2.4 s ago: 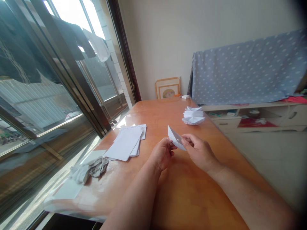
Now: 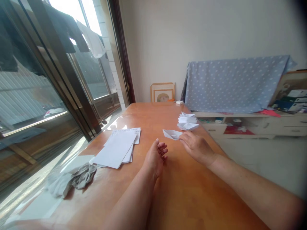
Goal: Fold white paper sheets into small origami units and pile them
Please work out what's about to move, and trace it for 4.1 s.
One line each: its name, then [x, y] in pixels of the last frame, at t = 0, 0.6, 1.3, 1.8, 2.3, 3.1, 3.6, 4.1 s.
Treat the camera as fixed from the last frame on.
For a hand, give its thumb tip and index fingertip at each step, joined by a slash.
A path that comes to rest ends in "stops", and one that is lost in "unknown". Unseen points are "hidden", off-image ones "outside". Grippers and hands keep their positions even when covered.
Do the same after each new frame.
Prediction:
white folded paper boat: [173, 135] [189, 116] [189, 116] [188, 116] [184, 123] [175, 138] stops
nested stack of white paper boats: hidden hidden hidden hidden [187, 126] [187, 126] [186, 128] [185, 119]
left hand: [159, 139]/[164, 145] [164, 141]/[167, 145] [166, 142]/[168, 146] [166, 142]/[169, 146] [166, 142]/[169, 148] [170, 144]/[167, 145] [171, 145]/[168, 146] [172, 145]/[170, 148]
right hand: [184, 140]/[180, 140] [195, 120]/[193, 121] [194, 122]/[192, 123] [193, 125]/[192, 126] unknown

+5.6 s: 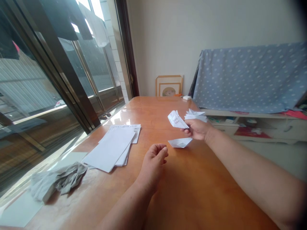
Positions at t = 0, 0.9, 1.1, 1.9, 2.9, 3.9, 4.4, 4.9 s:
white folded paper boat: [180, 142] [180, 142] [180, 142] [180, 142] [180, 142] [178, 141] [178, 131] [168, 137]
nested stack of white paper boats: [177, 121] [171, 147] [171, 148] [174, 152] [175, 154] [168, 150] [168, 150] [164, 148]
left hand: [168, 148]/[167, 150] [167, 147]/[168, 146] [166, 148]/[166, 147] [166, 148]/[167, 149] [172, 154]/[171, 153] [165, 150]/[165, 149] stops
right hand: [180, 125]/[181, 126] [178, 145]/[170, 141] [176, 148]/[170, 140] [177, 150]/[174, 153] [178, 152]/[175, 152] [189, 145]/[186, 145] [185, 137]/[183, 136] [176, 148]/[175, 144]

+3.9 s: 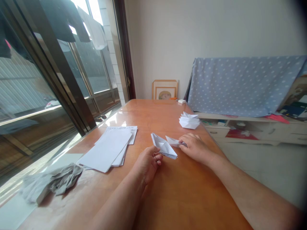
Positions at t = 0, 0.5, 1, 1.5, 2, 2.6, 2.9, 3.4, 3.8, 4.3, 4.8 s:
white folded paper boat: [173, 142] [172, 132] [163, 137] [165, 136] [162, 139] [162, 138] [163, 139] [165, 139] [164, 140] [166, 142] [161, 138]
right hand: [183, 145]/[181, 145] [179, 137]/[177, 136] [171, 147]/[169, 144] [174, 143]/[171, 141] [171, 148]/[168, 146] [172, 150]/[166, 148] [173, 150]/[167, 149] [171, 152]/[165, 147] [171, 153]/[164, 146] [175, 143]/[171, 139] [170, 153]/[166, 143]

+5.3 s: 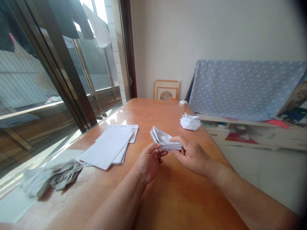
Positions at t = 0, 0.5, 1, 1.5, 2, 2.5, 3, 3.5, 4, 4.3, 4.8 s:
white folded paper boat: [164, 138] [163, 140] [175, 130] hidden hidden hidden hidden hidden hidden hidden hidden
nested stack of white paper boats: [165, 142] [163, 143] [175, 133] [191, 128] [191, 128] [191, 128] [192, 128] [191, 127] [191, 127] [192, 128] [192, 129]
left hand: [160, 145]/[164, 146] [160, 143]/[163, 145] [161, 141]/[161, 145] [165, 145]/[162, 147] [165, 145]/[162, 147] [165, 146]/[163, 147] [164, 147]/[164, 150] [165, 148]/[164, 151] [166, 148]/[165, 152] [167, 149]/[166, 152] [167, 150]/[166, 153]
right hand: [175, 151]/[171, 142] [175, 153]/[169, 142] [183, 141]/[180, 136] [198, 134]/[197, 130] [198, 135]/[198, 127] [201, 130]/[204, 121] [191, 145]/[192, 140] [195, 131]/[195, 131] [196, 133]/[198, 130] [199, 136]/[201, 133] [193, 146]/[192, 148]

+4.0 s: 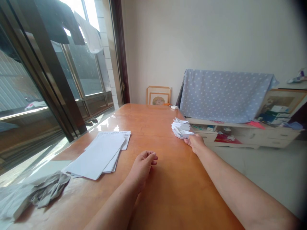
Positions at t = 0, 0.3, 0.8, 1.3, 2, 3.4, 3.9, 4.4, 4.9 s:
white paper sheet: [95, 156] [95, 156] [95, 156] [95, 156] [99, 153] [107, 149] [109, 146] [157, 152] [170, 170]
left hand: [157, 153]/[156, 157] [159, 154]/[158, 157] [158, 155]/[157, 158] [150, 153]/[149, 154] [116, 147]/[110, 145] [115, 157]/[104, 166] [117, 154]/[115, 163] [144, 151]/[151, 152] [152, 155]/[153, 156]
right hand: [186, 137]/[188, 134] [189, 140]/[190, 137] [182, 150]/[182, 151] [171, 162]/[171, 170] [168, 167]/[174, 177] [166, 171]/[169, 176] [166, 171]/[170, 176] [177, 155]/[173, 153] [183, 159]/[179, 152]

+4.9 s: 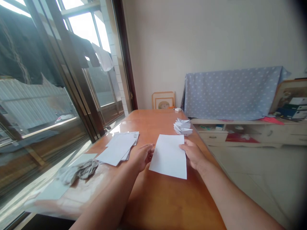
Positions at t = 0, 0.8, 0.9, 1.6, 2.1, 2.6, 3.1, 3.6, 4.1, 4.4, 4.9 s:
white paper sheet: [169, 155] [161, 145] [159, 144] [165, 154] [169, 161] [170, 157] stops
left hand: [155, 144]/[156, 146] [152, 150]/[153, 148] [152, 149]/[152, 147] [156, 149]/[155, 149] [159, 161]/[158, 153] [168, 169]/[173, 164] [168, 173]/[171, 164] [168, 173]/[170, 165] [168, 173]/[170, 167] [168, 174]/[170, 168] [169, 174]/[172, 169]
right hand: [179, 147]/[177, 143] [175, 153]/[170, 147] [173, 150]/[169, 146] [177, 159]/[183, 164] [182, 163]/[185, 162] [182, 157]/[185, 161] stops

